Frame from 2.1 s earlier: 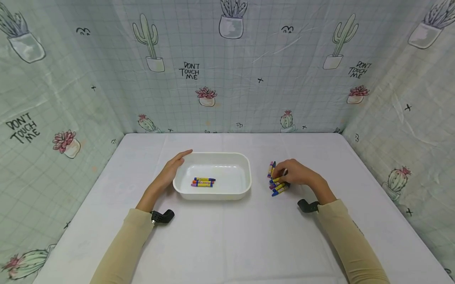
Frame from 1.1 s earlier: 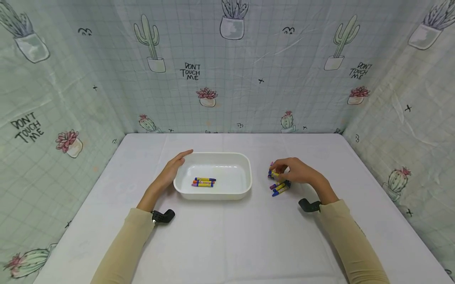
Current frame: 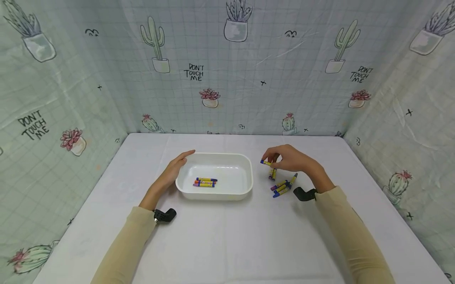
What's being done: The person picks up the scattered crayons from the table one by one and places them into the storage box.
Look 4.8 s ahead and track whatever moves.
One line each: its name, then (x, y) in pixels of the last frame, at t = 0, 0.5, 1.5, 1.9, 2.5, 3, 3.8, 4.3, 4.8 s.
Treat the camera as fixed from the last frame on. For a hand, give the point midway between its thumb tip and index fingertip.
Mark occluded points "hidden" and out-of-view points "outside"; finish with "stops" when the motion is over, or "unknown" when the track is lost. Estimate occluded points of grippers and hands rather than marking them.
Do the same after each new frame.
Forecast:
dark blue crayon with yellow wrapper: (270, 164) (257, 159) (222, 159) (212, 164) (209, 169) (208, 174) stops
right hand: (265, 165) (251, 160) (215, 160) (205, 165) (202, 170) (201, 175) (202, 177) (203, 175) (215, 166)

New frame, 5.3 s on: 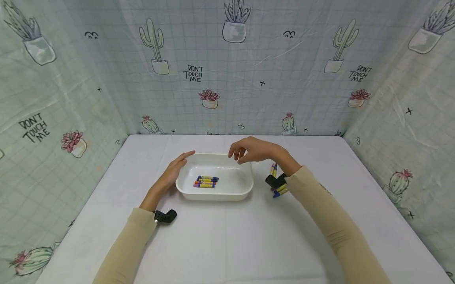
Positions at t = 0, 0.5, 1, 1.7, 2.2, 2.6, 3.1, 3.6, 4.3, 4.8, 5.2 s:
purple crayon with yellow wrapper: hidden (279, 185) (279, 185) (279, 185) (279, 185) (280, 185) (280, 185) (279, 183) (278, 178) (276, 175) (275, 170)
right hand: (232, 162) (255, 163) (271, 173) (275, 184) (275, 186) (275, 186) (275, 186) (275, 184) (272, 176) (270, 174) (268, 169)

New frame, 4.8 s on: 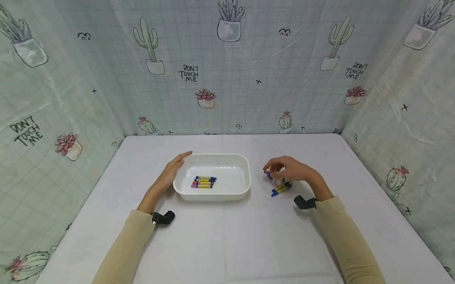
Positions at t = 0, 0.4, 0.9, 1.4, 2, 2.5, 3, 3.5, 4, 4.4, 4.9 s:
purple crayon with yellow wrapper: (273, 174) (272, 169) (261, 160) (244, 155) (223, 157) (211, 165) (208, 171) (207, 174) stops
right hand: (267, 173) (265, 168) (254, 159) (235, 155) (213, 157) (202, 164) (200, 171) (199, 174) (199, 176) (199, 175) (200, 172)

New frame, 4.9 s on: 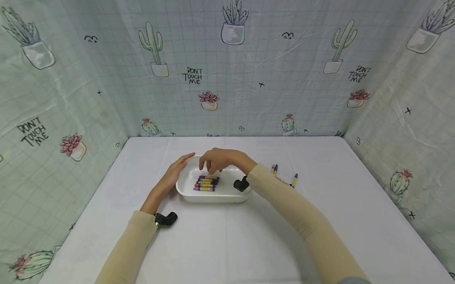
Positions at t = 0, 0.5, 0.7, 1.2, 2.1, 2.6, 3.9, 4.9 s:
right hand: (203, 173) (211, 169) (215, 168) (232, 165) (271, 174) (277, 186) (278, 189) (272, 180)

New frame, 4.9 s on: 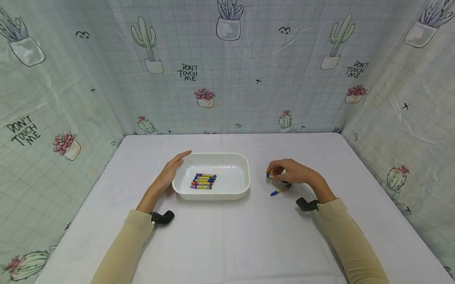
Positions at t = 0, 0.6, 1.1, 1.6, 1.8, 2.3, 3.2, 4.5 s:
navy crayon with yellow wrapper: (277, 179) (277, 173) (271, 165) (252, 158) (243, 158) (229, 163) (214, 169) (208, 172)
right hand: (270, 178) (269, 172) (263, 164) (244, 158) (235, 159) (219, 164) (206, 170) (200, 172)

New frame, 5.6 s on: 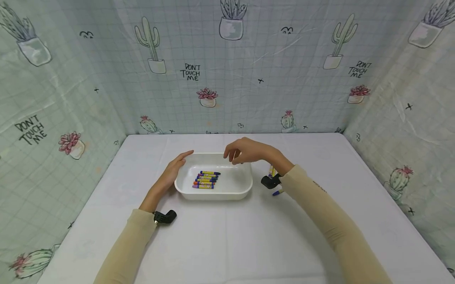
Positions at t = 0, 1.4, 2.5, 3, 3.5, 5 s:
bright blue crayon with yellow wrapper: (282, 190) (282, 190) (282, 190) (279, 188) (272, 177) (235, 162)
right hand: (227, 162) (278, 187) (280, 192) (276, 190) (269, 179) (231, 164)

